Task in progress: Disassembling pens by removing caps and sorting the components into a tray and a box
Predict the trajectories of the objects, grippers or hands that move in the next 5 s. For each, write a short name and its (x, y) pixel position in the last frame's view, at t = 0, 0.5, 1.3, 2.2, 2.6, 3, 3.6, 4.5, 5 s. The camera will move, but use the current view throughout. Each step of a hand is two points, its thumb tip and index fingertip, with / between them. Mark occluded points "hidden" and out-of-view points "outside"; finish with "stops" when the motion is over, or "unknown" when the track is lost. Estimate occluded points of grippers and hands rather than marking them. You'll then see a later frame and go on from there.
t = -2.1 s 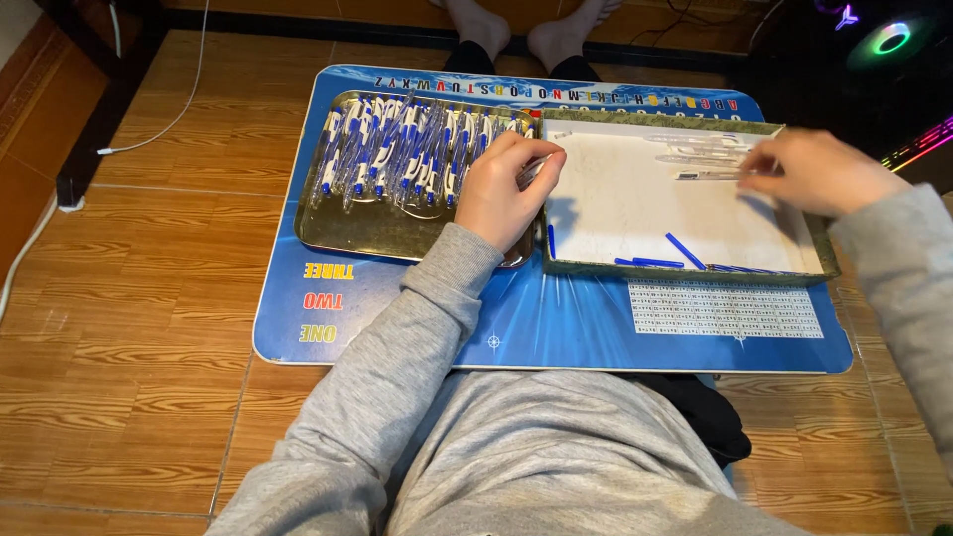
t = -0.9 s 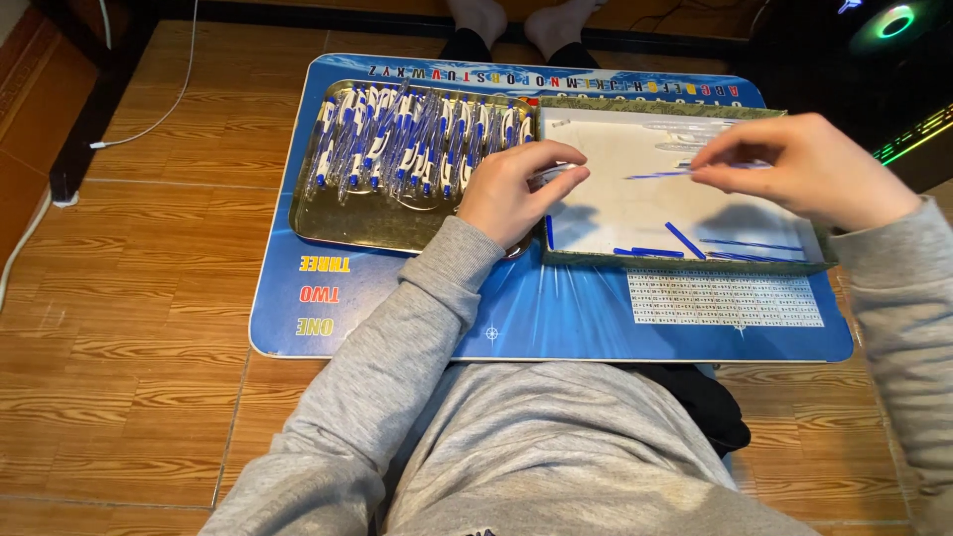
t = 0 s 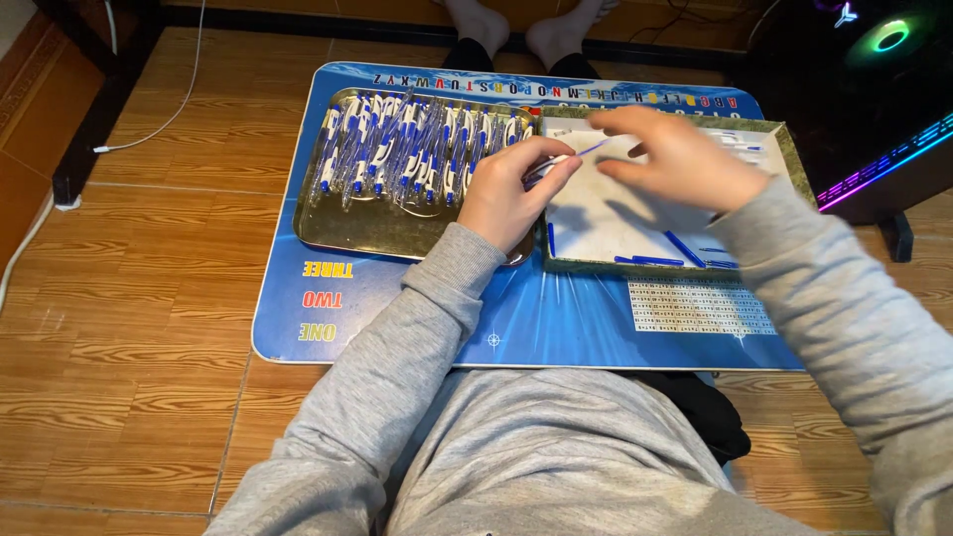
blue plastic pen plunger: (551, 240) (551, 240) (551, 240) (551, 240) (551, 240) (551, 240) (551, 240) (560, 239) (591, 145)
left hand: (572, 168)/(575, 157) (572, 166)/(573, 156) (572, 167)/(570, 157) (572, 168)/(573, 160) (568, 164)/(566, 155) (556, 145)/(562, 158) (546, 136)/(552, 148) (557, 143)/(562, 152) (564, 158)/(563, 154)
right hand: (606, 168)/(594, 119) (565, 192)/(556, 172) (563, 174)/(548, 146) (560, 182)/(541, 154) (587, 158)/(576, 146) (641, 163)/(629, 155) (559, 255)/(568, 237) (564, 230)/(561, 218) (621, 128)/(612, 118)

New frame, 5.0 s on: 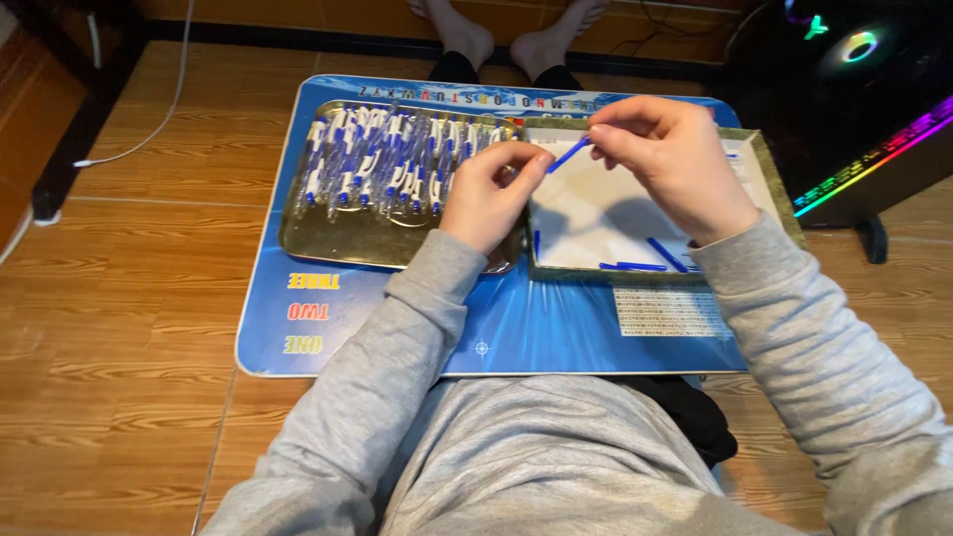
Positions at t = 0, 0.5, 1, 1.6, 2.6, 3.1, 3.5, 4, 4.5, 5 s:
clear pen barrel with white clip: (514, 173) (511, 164) (511, 169) (514, 168) (491, 124) (403, 121) (418, 138) (413, 146) (423, 142) hidden
blue plastic pen plunger: (569, 153) (572, 134) (572, 141) (570, 143) hidden hidden hidden hidden hidden hidden
left hand: (544, 165)/(545, 161) (542, 157)/(545, 156) (546, 162)/(546, 153) (547, 164)/(549, 159) (507, 131)/(499, 116) (397, 145)/(393, 126) (429, 138)/(437, 125) (390, 153)/(400, 150) (404, 142)/(420, 143) (429, 150)/(444, 148)
right hand: (599, 136)/(591, 126) (602, 126)/(595, 111) (597, 135)/(589, 122) (588, 137)/(594, 115) (627, 147)/(608, 134) (657, 163)/(641, 154) (700, 165)/(684, 153) (749, 267)/(746, 262) (747, 270)/(740, 265) (691, 198)/(693, 190)

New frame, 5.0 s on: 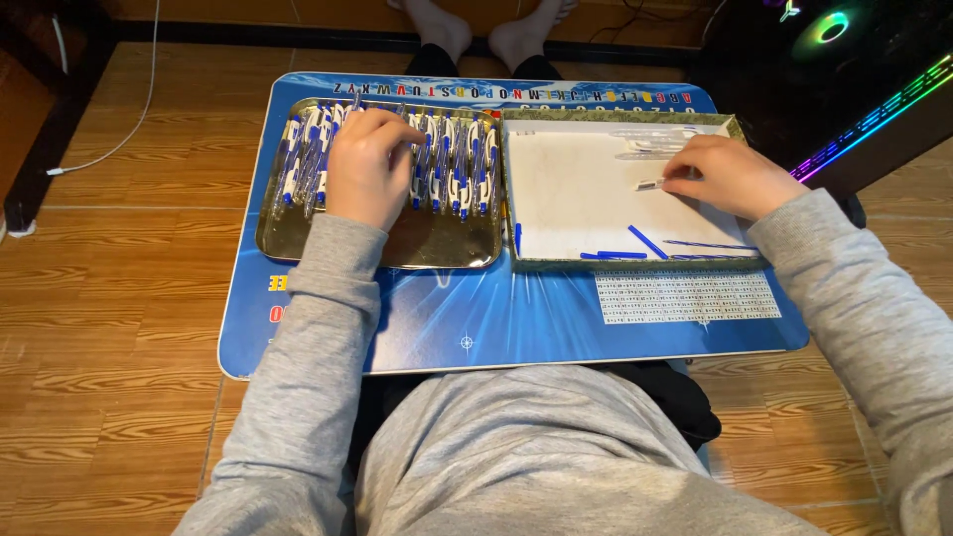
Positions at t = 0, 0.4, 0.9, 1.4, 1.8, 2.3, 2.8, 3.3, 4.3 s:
clear pen barrel with white clip: (664, 182) (532, 129) (472, 108) (480, 159) (485, 163) (477, 157) (483, 152) (487, 161) (501, 171)
thin blue ink refill: hidden hidden hidden hidden hidden hidden (698, 253) (699, 222) (570, 155)
left hand: (403, 148)/(418, 146) (535, 126)/(537, 112) (489, 120)/(484, 101) (512, 156)/(513, 143) (512, 159)/(509, 154) (511, 146)/(510, 138) (509, 145)/(509, 134) (515, 153)/(516, 144) (535, 169)/(534, 161)
right hand: (671, 186)/(672, 178) (544, 129)/(532, 126) (528, 165)/(518, 144) (559, 189)/(545, 180) (527, 144)/(517, 130) (534, 140)/(521, 111) (724, 266)/(724, 258) (721, 227)/(718, 225) (601, 148)/(599, 142)

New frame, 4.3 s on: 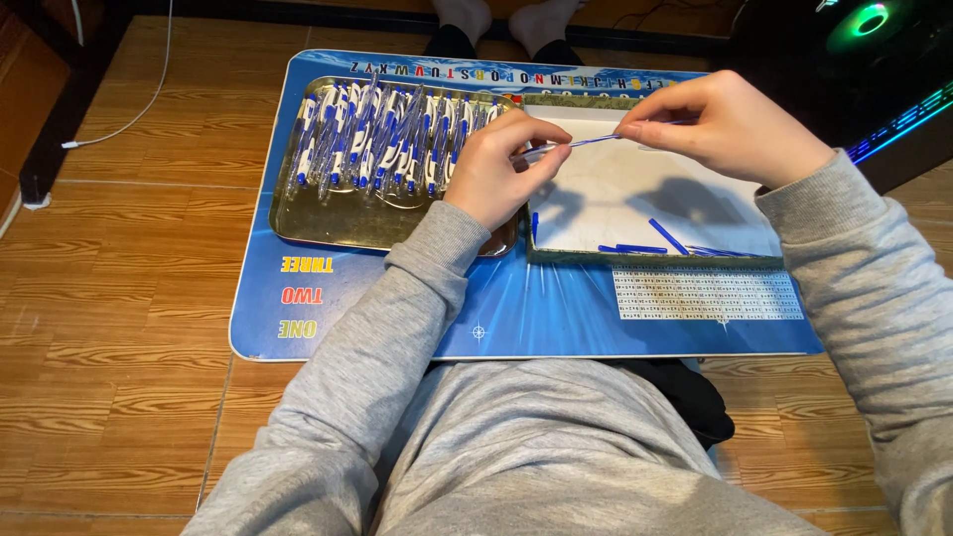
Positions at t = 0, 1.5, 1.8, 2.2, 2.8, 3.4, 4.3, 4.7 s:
blue plastic pen plunger: (619, 249) (613, 247) (587, 150) (585, 126) (594, 162) (576, 122) (562, 133) hidden
left hand: (563, 153)/(562, 145) (554, 140)/(557, 126) (567, 156)/(570, 150) (561, 150)/(567, 141) (569, 153)/(571, 135) (552, 141)/(552, 131) (561, 145)/(563, 127) (566, 156)/(569, 131)
right hand: (632, 133)/(630, 128) (618, 254)/(620, 244) (613, 134)/(607, 118) (605, 107)/(610, 88) (583, 136)/(581, 117) (601, 119)/(588, 111) (595, 150)/(573, 129) (597, 174)/(575, 133)

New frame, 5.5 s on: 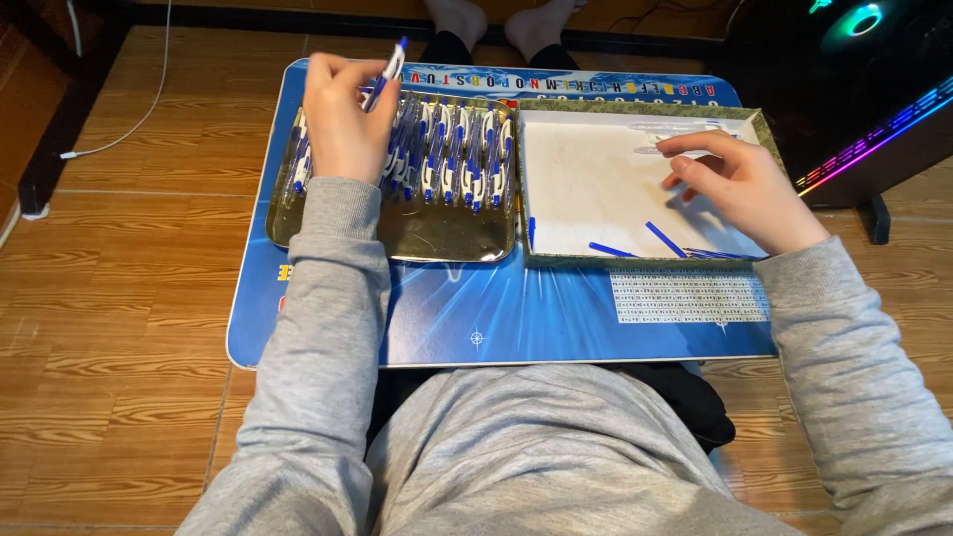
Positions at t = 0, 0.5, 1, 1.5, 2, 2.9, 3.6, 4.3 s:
clear pen barrel with white clip: (384, 77) (366, 119) (371, 117) hidden hidden hidden hidden hidden
clear pen barrel with white clip: (686, 151) (686, 151) (686, 151) (684, 152) (689, 156) (690, 96) (446, 78) (487, 133)
left hand: (390, 82)/(383, 70) (368, 130)/(364, 118) (379, 133)/(366, 122) (415, 118)/(416, 111) (465, 128)/(468, 119) (555, 146)/(555, 120) (465, 88)/(457, 61) (510, 128)/(512, 117)
right hand: (676, 166)/(665, 149) (711, 189)/(696, 171) (730, 233)/(724, 226) (699, 178)/(701, 146) (705, 165)/(712, 151) (671, 111)/(662, 102) (532, 152)/(525, 139) (529, 133)/(519, 124)

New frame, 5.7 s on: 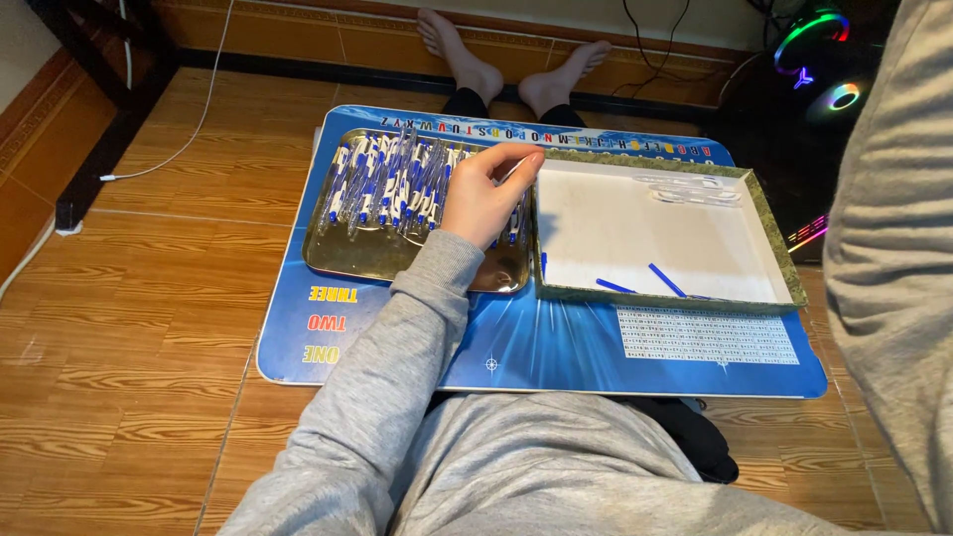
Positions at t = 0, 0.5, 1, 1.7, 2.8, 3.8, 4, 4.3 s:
clear pen barrel with white clip: (511, 170) (513, 170) (516, 171) (507, 173) (533, 195) (518, 189) stops
thin blue ink refill: hidden hidden hidden (717, 297) (602, 182) hidden hidden hidden
left hand: (537, 159)/(541, 148) (541, 161)/(544, 150) (542, 161)/(546, 152) (535, 166)/(537, 155) (555, 197)/(559, 192) (544, 181)/(547, 178) stops

